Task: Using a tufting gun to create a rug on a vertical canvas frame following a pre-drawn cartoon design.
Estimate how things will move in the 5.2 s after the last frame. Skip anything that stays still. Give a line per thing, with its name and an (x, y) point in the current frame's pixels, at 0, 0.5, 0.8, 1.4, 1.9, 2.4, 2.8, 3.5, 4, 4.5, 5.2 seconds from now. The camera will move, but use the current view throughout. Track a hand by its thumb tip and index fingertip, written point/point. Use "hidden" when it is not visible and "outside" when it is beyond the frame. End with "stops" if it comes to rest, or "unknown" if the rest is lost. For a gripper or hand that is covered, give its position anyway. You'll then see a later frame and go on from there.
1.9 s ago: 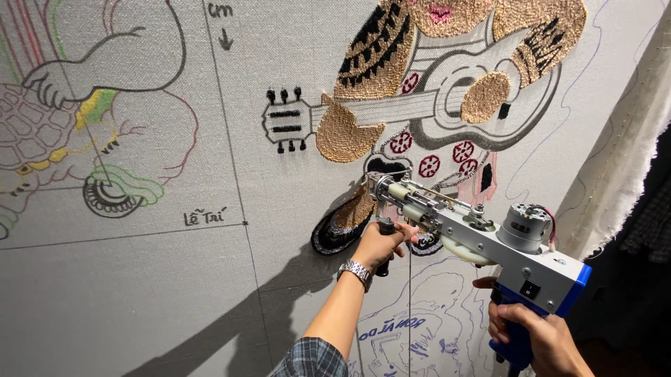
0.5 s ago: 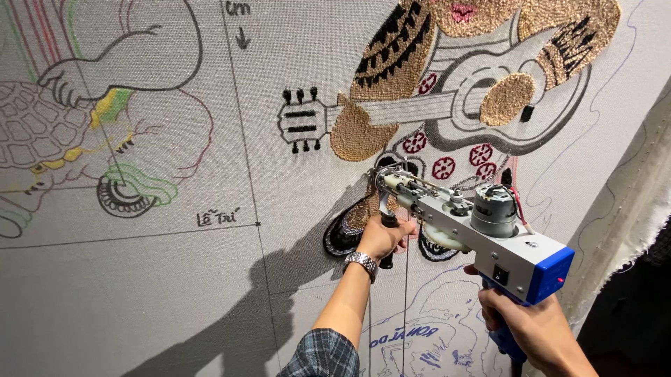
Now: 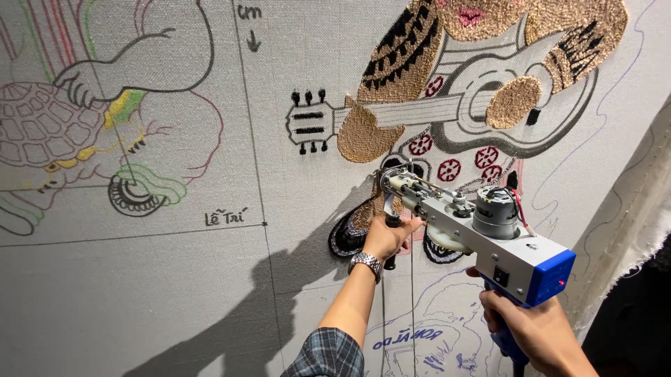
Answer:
blue and silver tufting gun: (482, 241) (471, 245) (472, 246) (472, 249) (477, 247) (482, 246) (484, 244) (478, 235) (476, 230) stops
left hand: (420, 223)/(415, 229) (408, 213)/(401, 221) (409, 214)/(399, 222) (406, 214)/(399, 218) (407, 213)/(403, 216) (409, 212)/(403, 215) (410, 210)/(403, 216) (403, 208)/(387, 220) (398, 207)/(378, 214) (393, 207)/(379, 213) (390, 206)/(368, 206)
right hand: (481, 292)/(479, 279) (465, 289)/(465, 279) (462, 289)/(466, 281) (461, 293)/(467, 284) (470, 293)/(475, 287) (472, 291)/(475, 287) (472, 294)/(467, 283) (464, 287)/(456, 280) (460, 286)/(452, 279) (459, 279)/(447, 275) (462, 278)/(448, 274)

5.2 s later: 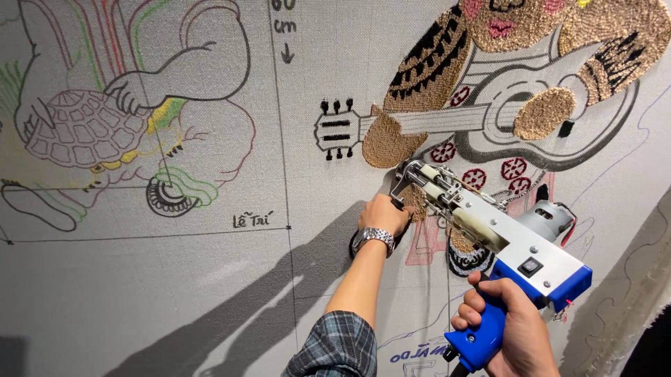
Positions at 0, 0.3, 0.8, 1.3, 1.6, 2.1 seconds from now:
blue and silver tufting gun: (504, 235) (506, 233) (507, 234) (510, 235) (512, 234) (549, 258)
left hand: (415, 210)/(393, 209) (413, 209)/(392, 209) (409, 207)/(392, 207) (409, 204)/(394, 204) (409, 203)/(393, 205) (454, 231)/(451, 214)
right hand: (486, 283)/(472, 279) (485, 280)/(472, 277) (488, 281)/(470, 274) (490, 282)/(477, 279) (492, 281)/(475, 277) (558, 332)/(508, 298)

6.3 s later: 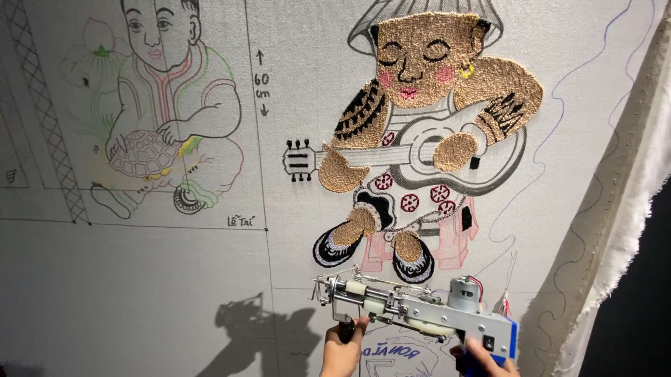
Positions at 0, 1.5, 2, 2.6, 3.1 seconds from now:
blue and silver tufting gun: (432, 315) (435, 329) (438, 323) (427, 316) (426, 323)
left hand: (363, 320)/(362, 327) (370, 351)/(371, 352) (368, 341)/(371, 338) (358, 337)/(362, 336) (356, 342)/(361, 344)
right hand: (473, 341)/(468, 338) (484, 334)/(475, 353) (483, 330)/(475, 355) (472, 324)/(471, 356) (474, 332)/(470, 360)

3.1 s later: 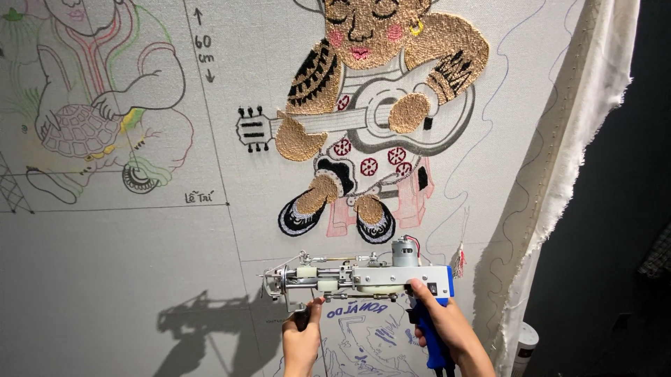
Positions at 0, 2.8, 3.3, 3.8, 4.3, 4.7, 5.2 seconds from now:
blue and silver tufting gun: (377, 279) (347, 296) (365, 285) (382, 291) (367, 290) (368, 298) (393, 257)
left hand: (316, 302)/(321, 303) (291, 325)/(305, 324) (315, 317)/(316, 323) (326, 314)/(325, 313) (316, 324)/(307, 332) (312, 323)/(304, 333) (334, 262)/(338, 263)
right hand: (416, 281)/(415, 306) (384, 228)/(380, 231) (421, 290)/(408, 301) (431, 297)/(413, 323) (412, 286)/(395, 307) (410, 300)/(390, 328) (421, 276)/(406, 296)

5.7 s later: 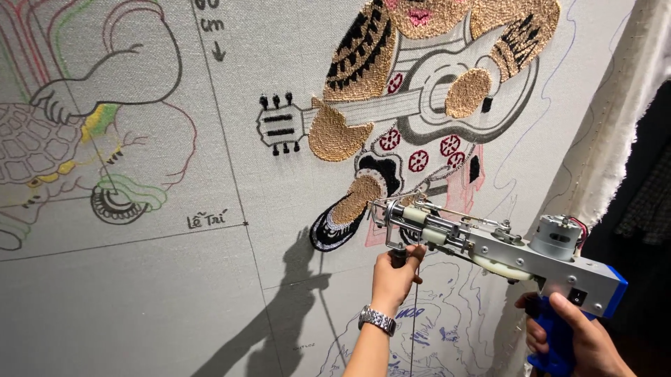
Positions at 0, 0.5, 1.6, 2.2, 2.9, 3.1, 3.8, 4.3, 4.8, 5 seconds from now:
blue and silver tufting gun: (514, 260) (502, 247) (481, 207) (462, 201) (441, 202) (440, 201) (436, 197) (434, 198) (448, 202) (472, 214)
left hand: (423, 247)/(422, 256) (415, 234)/(415, 237) (406, 211)/(406, 214) (398, 198)/(400, 203) (385, 190)/(383, 198) (384, 188)/(383, 198) (379, 186)/(378, 188) (374, 188)/(373, 196) (386, 193)/(385, 189) (402, 204)/(403, 204)
right hand: (552, 294)/(522, 306) (540, 283)/(511, 294) (509, 235)/(485, 253) (472, 229)/(462, 244) (431, 231)/(426, 242) (430, 228)/(425, 242) (426, 223)/(419, 240) (429, 220)/(415, 240) (446, 229)/(421, 242) (481, 249)/(447, 256)

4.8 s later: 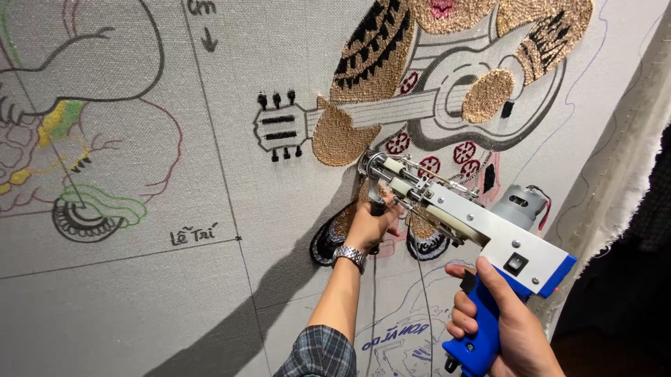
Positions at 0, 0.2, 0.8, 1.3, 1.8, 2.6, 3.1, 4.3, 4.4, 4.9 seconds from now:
blue and silver tufting gun: (478, 224) (506, 239) (576, 262) (587, 267) (588, 268) (583, 273) (588, 282) (612, 297) (608, 302) (586, 342)
left hand: (400, 208)/(398, 203) (419, 222)/(419, 222) (444, 227)/(437, 219) (376, 181)/(372, 189) (377, 168)/(368, 169) (375, 164)/(369, 164) (377, 182)/(365, 170) (461, 280)/(454, 271) (491, 307)/(472, 285) (470, 349)/(463, 344)
right hand: (484, 262)/(449, 273) (524, 286)/(479, 289) (612, 324)/(547, 311) (624, 333)/(563, 322) (626, 334)/(565, 323) (624, 340)/(563, 328) (637, 348)/(570, 333) outside/(598, 353) outside/(599, 363) outside

